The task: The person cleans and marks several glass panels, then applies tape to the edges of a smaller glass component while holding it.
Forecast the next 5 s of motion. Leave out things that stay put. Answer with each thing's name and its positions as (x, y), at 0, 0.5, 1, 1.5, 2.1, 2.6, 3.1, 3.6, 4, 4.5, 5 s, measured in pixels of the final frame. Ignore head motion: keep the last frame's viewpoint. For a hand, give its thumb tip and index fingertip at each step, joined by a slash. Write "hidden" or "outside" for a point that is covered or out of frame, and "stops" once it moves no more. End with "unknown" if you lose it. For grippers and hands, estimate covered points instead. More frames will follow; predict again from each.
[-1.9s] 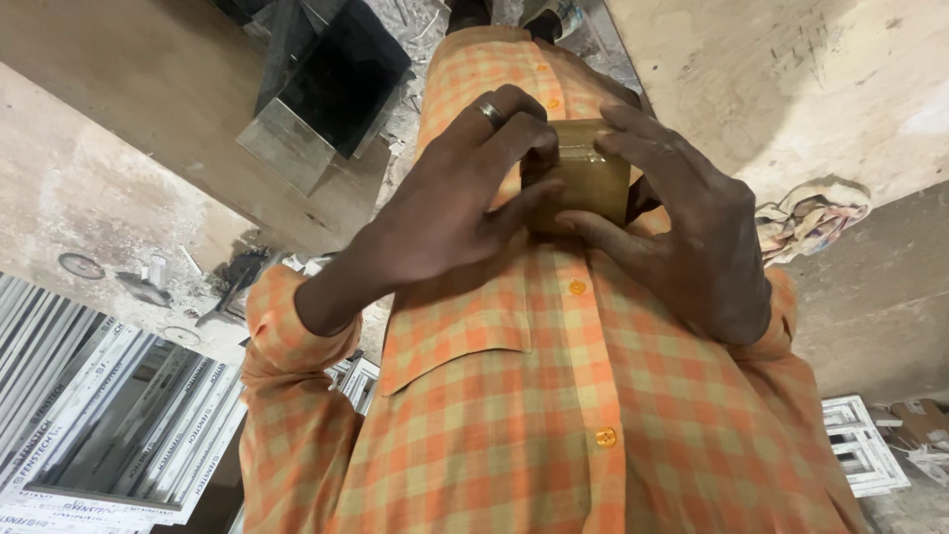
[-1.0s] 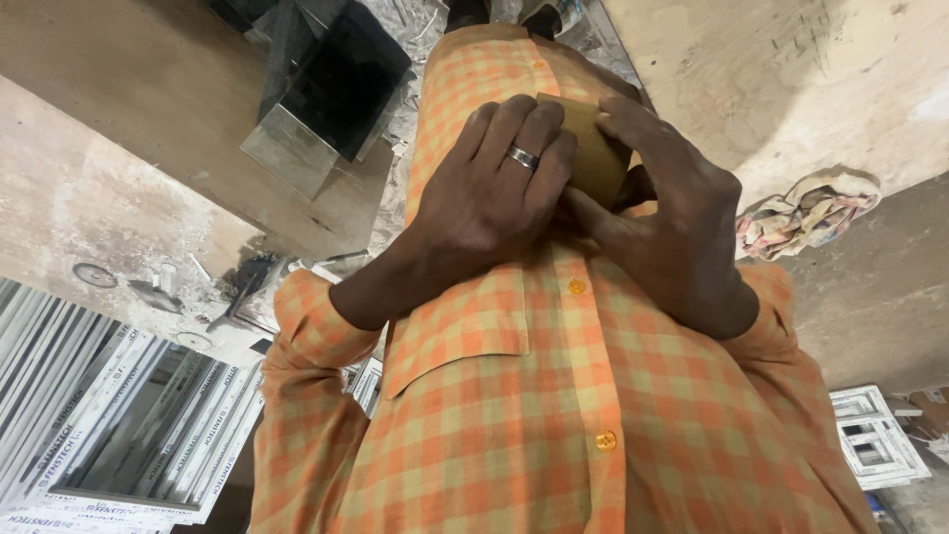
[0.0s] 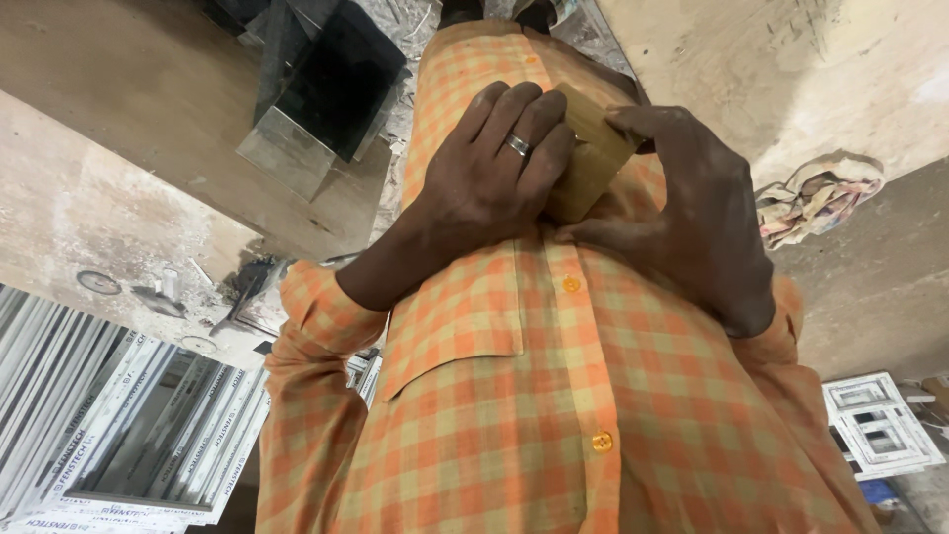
roll of brown packing tape: (584, 154) (597, 164) (597, 161) (597, 164) (600, 165) (597, 166) (599, 172) (600, 174) (603, 170) (596, 168) (586, 188)
left hand: (556, 146)/(561, 122) (561, 159)/(561, 161) (572, 168)/(557, 179) (572, 172)/(568, 182) (571, 167)/(569, 181) (575, 179)/(565, 184) (573, 181)/(563, 196) (575, 179)/(565, 195) (574, 179)/(562, 193) (574, 177)/(564, 167) (557, 169)/(570, 138)
right hand: (562, 237)/(614, 124) (591, 236)/(630, 143) (599, 199)/(614, 161) (603, 180)/(620, 167) (614, 192)/(639, 151) (614, 188)/(636, 168) (626, 200)/(637, 150) (628, 200)/(644, 177) (628, 210)/(651, 157) (636, 171)/(649, 159) (638, 169)/(653, 152)

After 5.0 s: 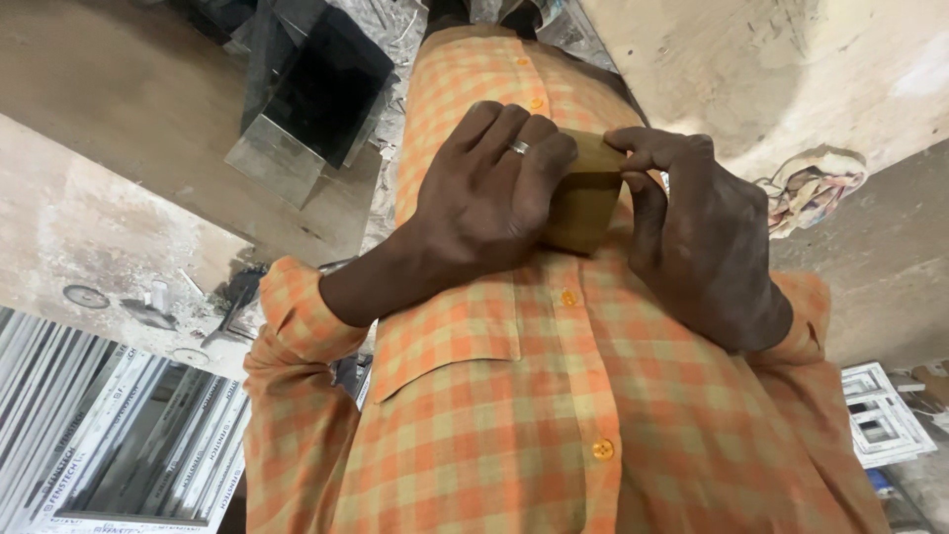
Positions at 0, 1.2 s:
roll of brown packing tape: (580, 190) (582, 209)

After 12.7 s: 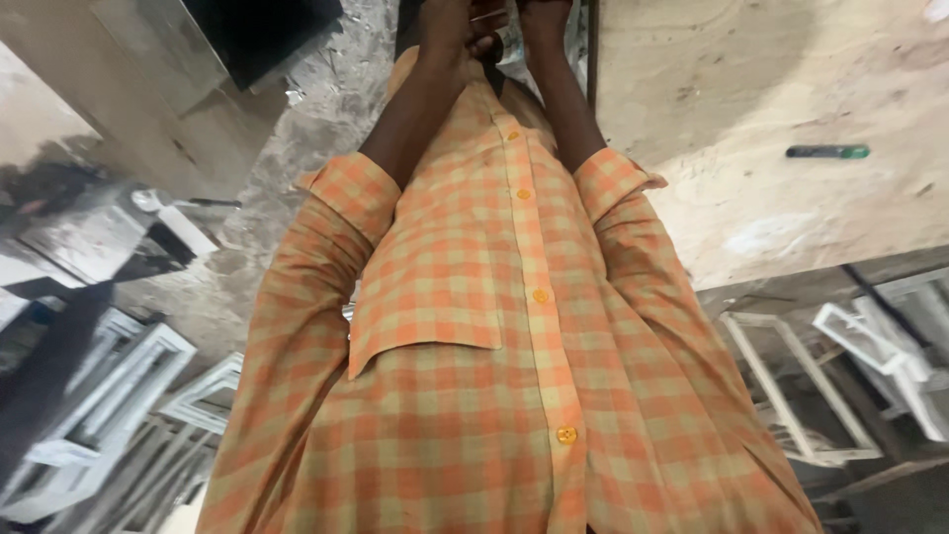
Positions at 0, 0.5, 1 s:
roll of brown packing tape: (492, 12) outside outside

